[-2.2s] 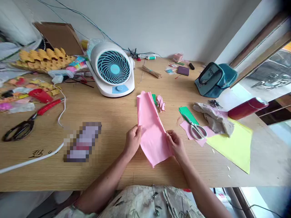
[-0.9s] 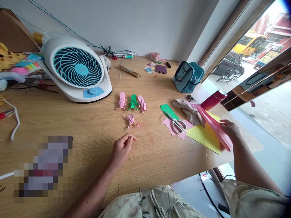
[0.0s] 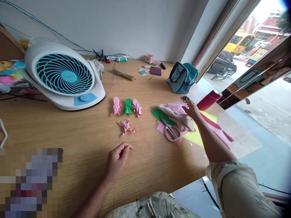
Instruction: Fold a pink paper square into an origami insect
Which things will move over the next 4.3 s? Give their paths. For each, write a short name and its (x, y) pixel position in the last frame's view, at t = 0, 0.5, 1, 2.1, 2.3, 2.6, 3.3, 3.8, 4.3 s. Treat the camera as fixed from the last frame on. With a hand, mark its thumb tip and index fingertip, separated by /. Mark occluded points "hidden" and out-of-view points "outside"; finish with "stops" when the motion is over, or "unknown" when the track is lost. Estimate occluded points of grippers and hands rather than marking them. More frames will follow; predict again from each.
creased pink paper square: (177, 108) (184, 99) (157, 122) (139, 155) (140, 156) (142, 160) (142, 157) (140, 165) (141, 157)
left hand: (130, 147)/(132, 152) (129, 147)/(131, 152) (132, 151)/(128, 136) (132, 149)/(130, 152) (131, 149)/(129, 153) (135, 152)/(129, 159) (128, 164)/(132, 163) (132, 176)/(137, 170) (136, 173)/(134, 173)
right hand: (181, 108)/(184, 103) (191, 95)/(191, 96) (168, 118)/(166, 117) (148, 146)/(151, 147) (148, 144)/(151, 146) (152, 150)/(154, 151) (160, 156)/(152, 158) (154, 167)/(151, 170) (149, 165)/(149, 167)

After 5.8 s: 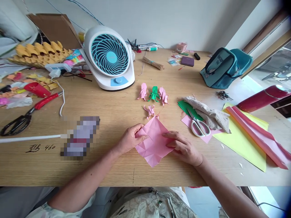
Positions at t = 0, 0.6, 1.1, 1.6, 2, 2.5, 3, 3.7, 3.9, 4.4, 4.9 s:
creased pink paper square: (154, 142) (152, 138) (154, 134) (154, 136) (156, 132) (153, 129) (152, 129) (152, 129) (153, 127) (152, 129) (150, 131)
yellow paper sheet: (245, 141) (245, 141) (245, 141) (245, 141) (245, 141) (237, 135) (238, 133) (241, 129) (241, 137) (238, 142) (238, 142)
left hand: (149, 136)/(147, 134) (151, 139)/(148, 137) (152, 147)/(149, 144) (153, 165)/(153, 126) (149, 138)/(149, 137) (145, 134)/(143, 135) (145, 133)/(141, 135) (145, 133)/(142, 135) (144, 132)/(142, 134) (144, 133)/(145, 135) (145, 133)/(136, 139)
right hand: (170, 147)/(168, 149) (169, 143)/(168, 144) (169, 136)/(171, 139) (167, 135)/(174, 140) (166, 138)/(174, 142) (238, 147)/(237, 137) (247, 154)/(235, 141) (251, 142)/(252, 147) (233, 149)/(236, 139) (157, 129)/(159, 131) (156, 134)/(160, 137)

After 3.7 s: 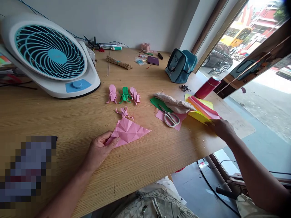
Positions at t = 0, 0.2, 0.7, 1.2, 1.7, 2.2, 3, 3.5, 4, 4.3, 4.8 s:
creased pink paper square: (128, 132) (128, 130) (126, 132) (125, 135) (126, 135) (129, 134) (131, 131) (133, 127) (136, 125) (132, 141) (134, 146)
yellow paper sheet: (200, 114) (200, 120) (200, 124) stops
left hand: (120, 139)/(119, 142) (119, 138)/(118, 140) (119, 139)/(120, 141) (120, 139)/(111, 148) (119, 140)/(120, 137) (122, 140)/(119, 145) (122, 141)/(114, 147) (121, 140)/(112, 146) (113, 137)/(114, 139) (104, 136)/(108, 139) (123, 145)/(131, 138)
right hand: (207, 122)/(209, 126) (197, 131)/(198, 122) (131, 131)/(135, 133) (132, 136)/(137, 138) (134, 135)/(134, 131) (133, 136)/(138, 139) (141, 138)/(145, 136) (149, 129)/(153, 128) (153, 127)/(155, 128) (152, 128)/(151, 132) (149, 132)/(147, 137)

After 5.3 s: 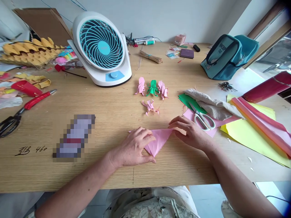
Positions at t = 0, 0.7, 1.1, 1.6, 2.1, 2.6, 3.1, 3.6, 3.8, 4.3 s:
left hand: (157, 163)/(156, 142) (153, 145)/(155, 144) (153, 145)/(155, 147) (147, 139)/(145, 149) (148, 136)/(145, 144) (146, 135)/(144, 140) (145, 136)/(142, 144) (143, 136)/(143, 140) stops
right hand: (174, 131)/(168, 130) (163, 141)/(158, 140) (163, 141)/(160, 142) (170, 132)/(169, 136) (171, 132)/(170, 135) (171, 132)/(170, 134) (172, 135)/(171, 138) (171, 135)/(171, 138) (169, 135)/(171, 138) (169, 134)/(172, 137)

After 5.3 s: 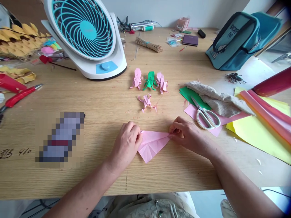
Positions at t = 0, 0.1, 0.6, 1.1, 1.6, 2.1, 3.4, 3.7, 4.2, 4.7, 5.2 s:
creased pink paper square: (151, 144) (151, 144) (151, 144) (151, 144) (148, 140) (150, 139) (152, 142) (151, 142) (151, 136) (152, 132) (153, 127)
left hand: (139, 132)/(139, 138) (139, 133)/(139, 138) (139, 133)/(140, 139) (139, 134)/(144, 135) (140, 146)/(147, 136) (150, 152)/(151, 136) (156, 165)/(145, 137) (154, 163)/(145, 137) (140, 138)/(146, 133) (149, 132)/(142, 140) (149, 131)/(148, 128)
right hand: (172, 134)/(172, 136) (173, 134)/(173, 136) (172, 133)/(174, 136) (174, 132)/(175, 134) (155, 157)/(147, 146) (154, 162)/(149, 142) (164, 155)/(164, 131) (163, 153)/(161, 132) (164, 136)/(158, 132) (166, 133)/(164, 130) (169, 128)/(169, 120)

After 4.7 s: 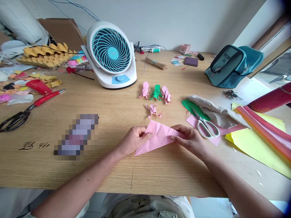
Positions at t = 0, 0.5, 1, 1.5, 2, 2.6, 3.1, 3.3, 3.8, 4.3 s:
creased pink paper square: (157, 136) (158, 131) (162, 130) (160, 141) (159, 138) (156, 133) (166, 137) (165, 141) (158, 142) (153, 144)
left hand: (155, 135)/(148, 142) (156, 133)/(154, 132) (159, 138)/(158, 133) (157, 140)/(158, 132) (152, 135)/(156, 127) (148, 125)/(145, 127) (150, 126)/(152, 128) (158, 137)/(157, 132) (157, 137)/(158, 138) (157, 134)/(157, 135)
right hand: (170, 137)/(168, 135) (173, 132)/(173, 126) (170, 134)/(170, 136) (179, 140)/(174, 142) (179, 136)/(174, 137) (179, 135)/(173, 118) (171, 131)/(172, 135) (166, 136)/(167, 137) (163, 144)/(159, 135) (167, 144)/(161, 131)

